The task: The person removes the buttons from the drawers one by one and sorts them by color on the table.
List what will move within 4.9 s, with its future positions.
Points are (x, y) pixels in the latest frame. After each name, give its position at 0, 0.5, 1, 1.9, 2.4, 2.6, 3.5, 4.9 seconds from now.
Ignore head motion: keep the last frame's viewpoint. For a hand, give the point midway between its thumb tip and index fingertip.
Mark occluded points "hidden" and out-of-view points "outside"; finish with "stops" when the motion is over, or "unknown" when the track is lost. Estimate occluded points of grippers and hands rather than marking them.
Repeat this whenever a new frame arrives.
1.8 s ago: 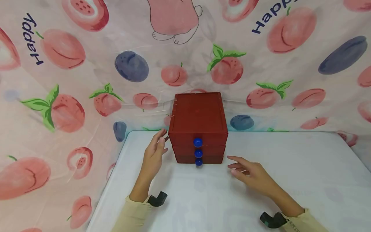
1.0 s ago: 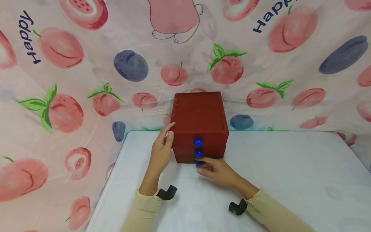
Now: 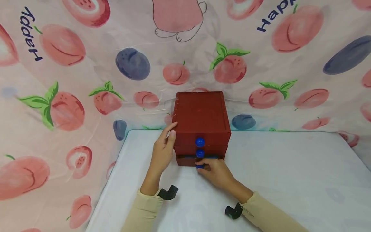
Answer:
red drawer with blue knob: (199, 161) (200, 165) (201, 167) (200, 170) (200, 172) stops
right hand: (198, 168) (198, 175) (198, 178) (199, 183) (199, 188) (199, 188) (210, 174) (211, 170)

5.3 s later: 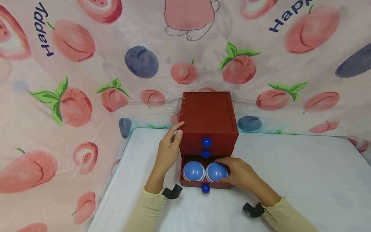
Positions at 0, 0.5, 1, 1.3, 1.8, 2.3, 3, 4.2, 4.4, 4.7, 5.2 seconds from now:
blue button with white base: (217, 172) (217, 172) (216, 172) (217, 172) (222, 170) (232, 169) (246, 162) (254, 156) (254, 157) stops
right hand: (217, 171) (217, 171) (216, 172) (217, 171) (222, 169) (231, 168) (247, 162) (254, 156) stops

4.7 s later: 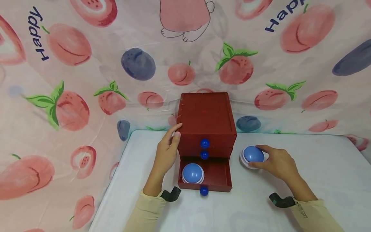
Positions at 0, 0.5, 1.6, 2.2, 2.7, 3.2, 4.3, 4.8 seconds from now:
right hand: (253, 156) (251, 156) (249, 156) (249, 155) (249, 155) (248, 154) (241, 157) (230, 161)

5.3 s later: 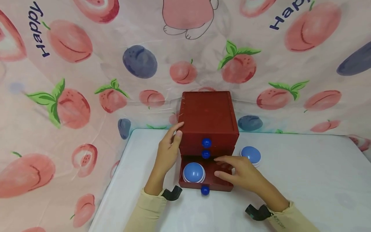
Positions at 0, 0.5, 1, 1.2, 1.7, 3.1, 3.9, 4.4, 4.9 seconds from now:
blue button with white base: (194, 173) (194, 173) (194, 173) (194, 173) (194, 173) (205, 173) (211, 172) (219, 171) (229, 171)
right hand: (215, 168) (203, 170) (195, 171) (193, 171) (194, 172) (205, 173) (210, 171) (218, 170) (228, 170)

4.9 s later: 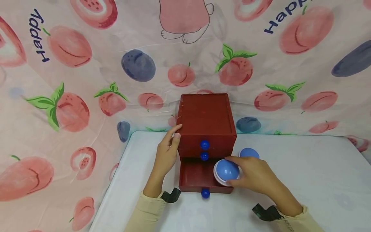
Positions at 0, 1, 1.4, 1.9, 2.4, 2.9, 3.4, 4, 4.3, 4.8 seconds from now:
blue button with white base: (227, 172) (251, 165) (260, 161) (270, 158) stops
right hand: (227, 171) (250, 166) (260, 161) (269, 158) (275, 155) stops

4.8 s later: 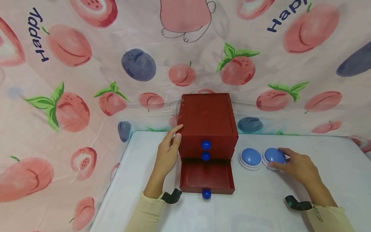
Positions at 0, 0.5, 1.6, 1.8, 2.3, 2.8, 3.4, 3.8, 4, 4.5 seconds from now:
right hand: (276, 156) (273, 156) (241, 169) (235, 174) (226, 183) (223, 190) (222, 190) (222, 188) (222, 184) (219, 174)

